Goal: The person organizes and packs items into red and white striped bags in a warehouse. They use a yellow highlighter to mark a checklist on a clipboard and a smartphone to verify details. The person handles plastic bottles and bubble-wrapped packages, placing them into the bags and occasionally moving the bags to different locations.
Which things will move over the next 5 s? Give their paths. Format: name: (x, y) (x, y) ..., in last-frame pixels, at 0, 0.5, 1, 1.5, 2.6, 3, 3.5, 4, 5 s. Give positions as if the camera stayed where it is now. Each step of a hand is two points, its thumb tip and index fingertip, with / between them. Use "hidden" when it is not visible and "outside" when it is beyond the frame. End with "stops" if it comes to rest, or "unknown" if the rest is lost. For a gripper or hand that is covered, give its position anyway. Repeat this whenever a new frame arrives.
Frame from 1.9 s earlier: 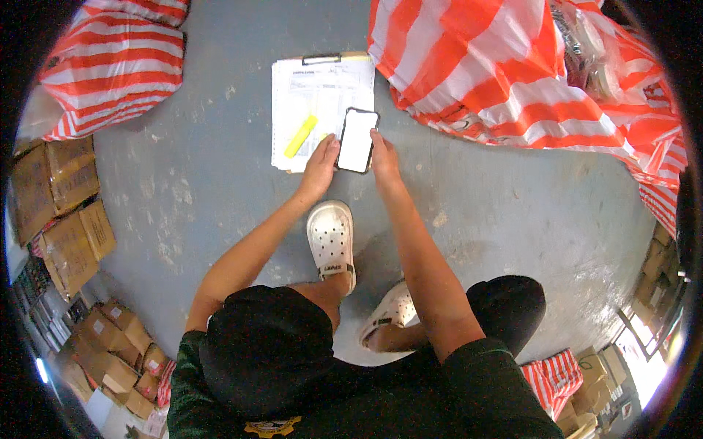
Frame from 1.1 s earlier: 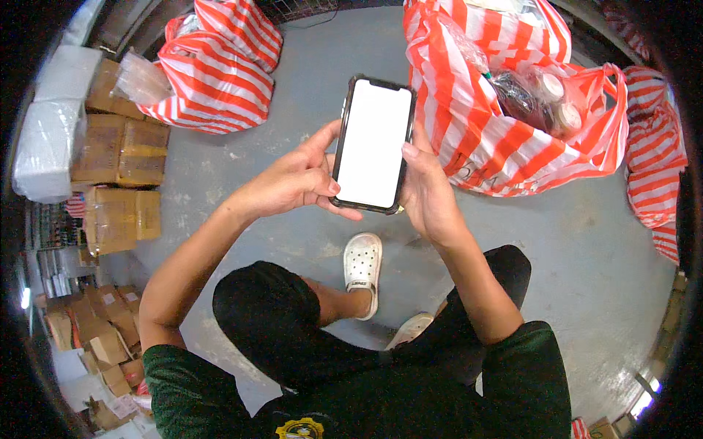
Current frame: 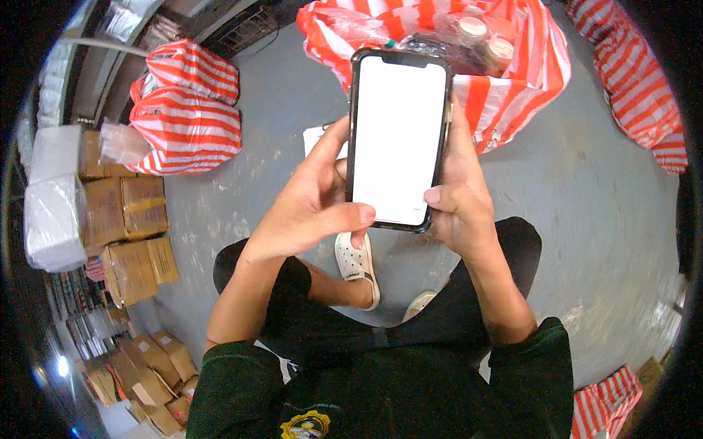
smartphone in black case: (398, 140) (352, 148) (354, 145) (342, 154) (411, 200) (427, 209) (426, 203) stops
yellow highlighter: hidden hidden hidden hidden (328, 180) (341, 188) (316, 187) (315, 188) (315, 203)
yellow highlighter cap: hidden hidden hidden hidden (331, 170) (343, 179) (317, 179) (319, 180) (326, 164)
left hand: (377, 207)/(363, 116) (357, 199)/(329, 129) (345, 195)/(323, 127) (332, 205)/(313, 134) (322, 186)/(320, 174) (343, 192)/(336, 178) (317, 186)/(316, 182) (318, 184)/(316, 181) (319, 200)/(313, 194)
right hand: (434, 209)/(438, 86) (379, 211)/(392, 91) (371, 200)/(389, 89) (358, 199)/(375, 97) (423, 203)/(421, 177) (439, 210)/(442, 190) (436, 201)/(440, 186) (430, 200)/(437, 185) (428, 199)/(436, 185)

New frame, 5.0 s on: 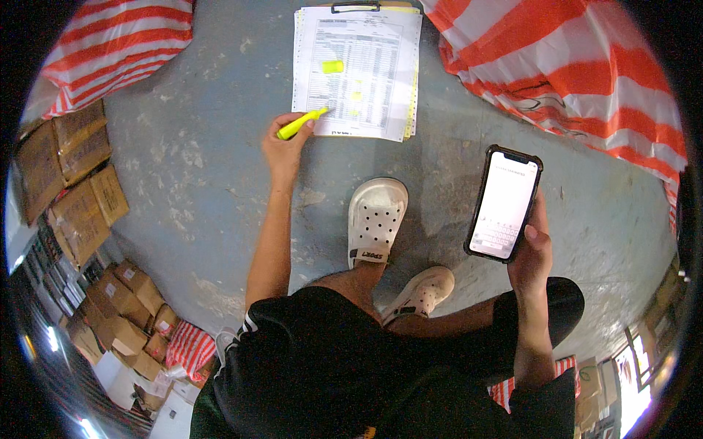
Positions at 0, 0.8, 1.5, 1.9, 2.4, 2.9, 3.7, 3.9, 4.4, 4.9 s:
smartphone in black case: (503, 204) (505, 201) (503, 199) (503, 197) (504, 198) (501, 196) (503, 198) (504, 198) (497, 197) (409, 107)
yellow highlighter: (299, 124) (326, 132) (332, 133) (328, 135) (307, 135) (273, 101) (302, 78) (317, 72) (328, 70) (332, 91)
left hand: (309, 124)/(299, 112) (340, 121)/(337, 123) (346, 122)/(342, 122) (342, 122)/(339, 123) (319, 122)/(316, 123) (279, 96)/(279, 89) (303, 87)/(300, 72) (314, 85)/(311, 69) (349, 92)/(345, 62) (358, 116)/(337, 86)
right hand: (532, 226)/(522, 174) (534, 222)/(523, 173) (531, 221)/(526, 174) (530, 219)/(525, 173) (531, 217)/(524, 173) (527, 216)/(519, 172) (529, 218)/(523, 174) (529, 219)/(521, 174) (514, 222)/(514, 169) (427, 104)/(426, 86)

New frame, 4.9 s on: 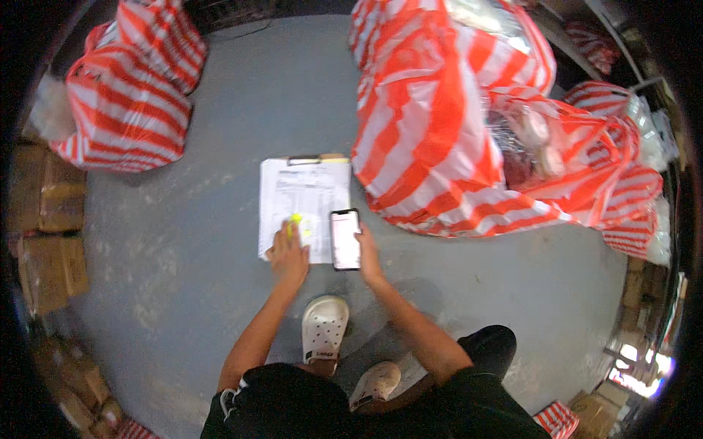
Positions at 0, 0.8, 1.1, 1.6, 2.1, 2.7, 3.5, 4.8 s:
smartphone in black case: (346, 239) (336, 221) stops
red and white striped bag with bottles: (478, 143) (478, 143) (478, 143) (478, 143) (493, 154) (474, 176) (457, 185) hidden
left hand: (309, 248)/(294, 224) (351, 318)/(353, 306) (364, 359)/(353, 355) (356, 340)/(345, 341) (454, 99)/(381, 88) (422, 138)/(402, 148) (367, 230)/(367, 202) unknown
right hand: (359, 236)/(359, 222) (406, 316)/(403, 288) (438, 323)/(444, 291) (419, 354)/(424, 343) (590, 162)/(614, 164) (594, 185)/(580, 188) (559, 153)/(549, 173) unknown

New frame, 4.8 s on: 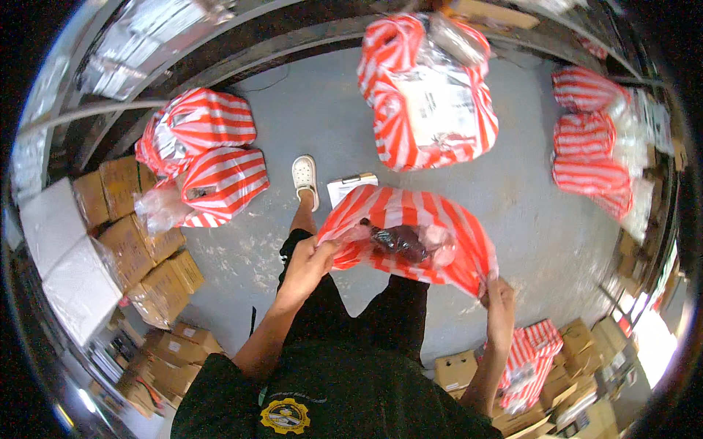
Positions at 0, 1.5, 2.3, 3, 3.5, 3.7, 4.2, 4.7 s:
red and white striped bag with bottles: (406, 238) (277, 68) (277, 68) (308, 99) (308, 99) (308, 99) (308, 99) hidden
left hand: (335, 243)/(336, 253) (222, 63)/(223, 73) (224, 54)/(230, 57) (325, 269)/(311, 261) (379, 308)/(374, 305) (368, 297)/(370, 296) (364, 270)/(362, 272) (376, 223)/(361, 217)
right hand: (492, 272)/(484, 297) (315, 7)/(320, 28) (339, 19)/(338, 22) (443, 278)/(441, 275) (429, 303)/(435, 294) (436, 302)/(439, 296) (450, 271)/(448, 268) (450, 214)/(440, 197)

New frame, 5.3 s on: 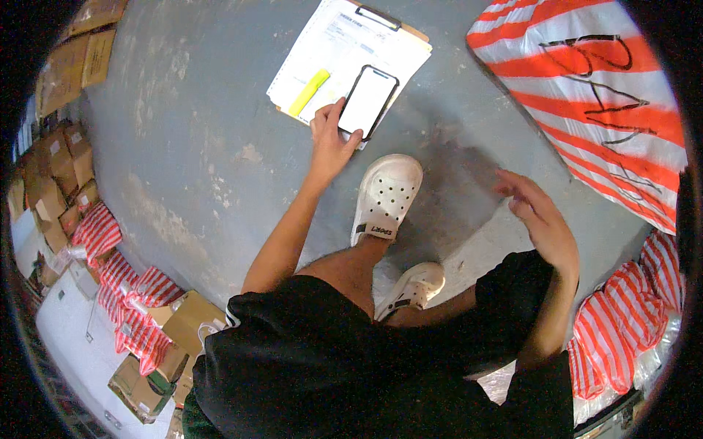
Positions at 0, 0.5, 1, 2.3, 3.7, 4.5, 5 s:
right hand: (516, 206)/(504, 170) (512, 198)/(506, 173) (517, 200)/(513, 178) (515, 197)/(512, 175) (515, 197)/(511, 175) (520, 202)/(516, 183) (519, 201)/(515, 180)

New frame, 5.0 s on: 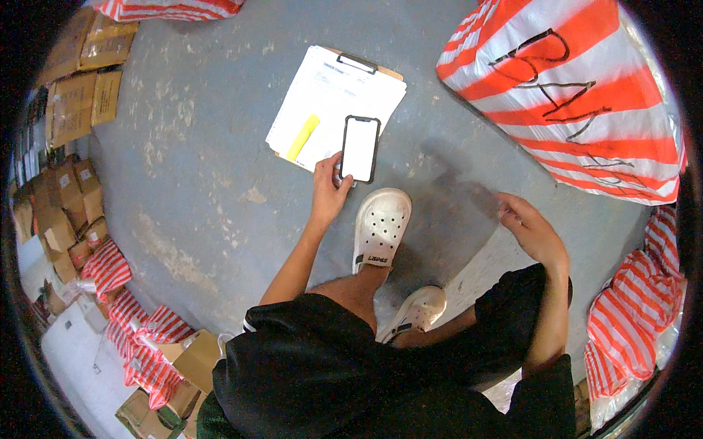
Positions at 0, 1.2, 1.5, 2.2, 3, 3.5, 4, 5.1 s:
left hand: (349, 179)/(339, 155) (404, 258)/(398, 258) (402, 259)/(397, 258) (397, 258)/(395, 257) (232, 395)/(236, 377) (172, 433)/(185, 428) (107, 384)/(120, 387) unknown
right hand: (502, 218)/(498, 200) (506, 224)/(505, 206) (511, 228)/(511, 210) (497, 321)/(506, 275) outside (591, 401)/(575, 404) outside unknown

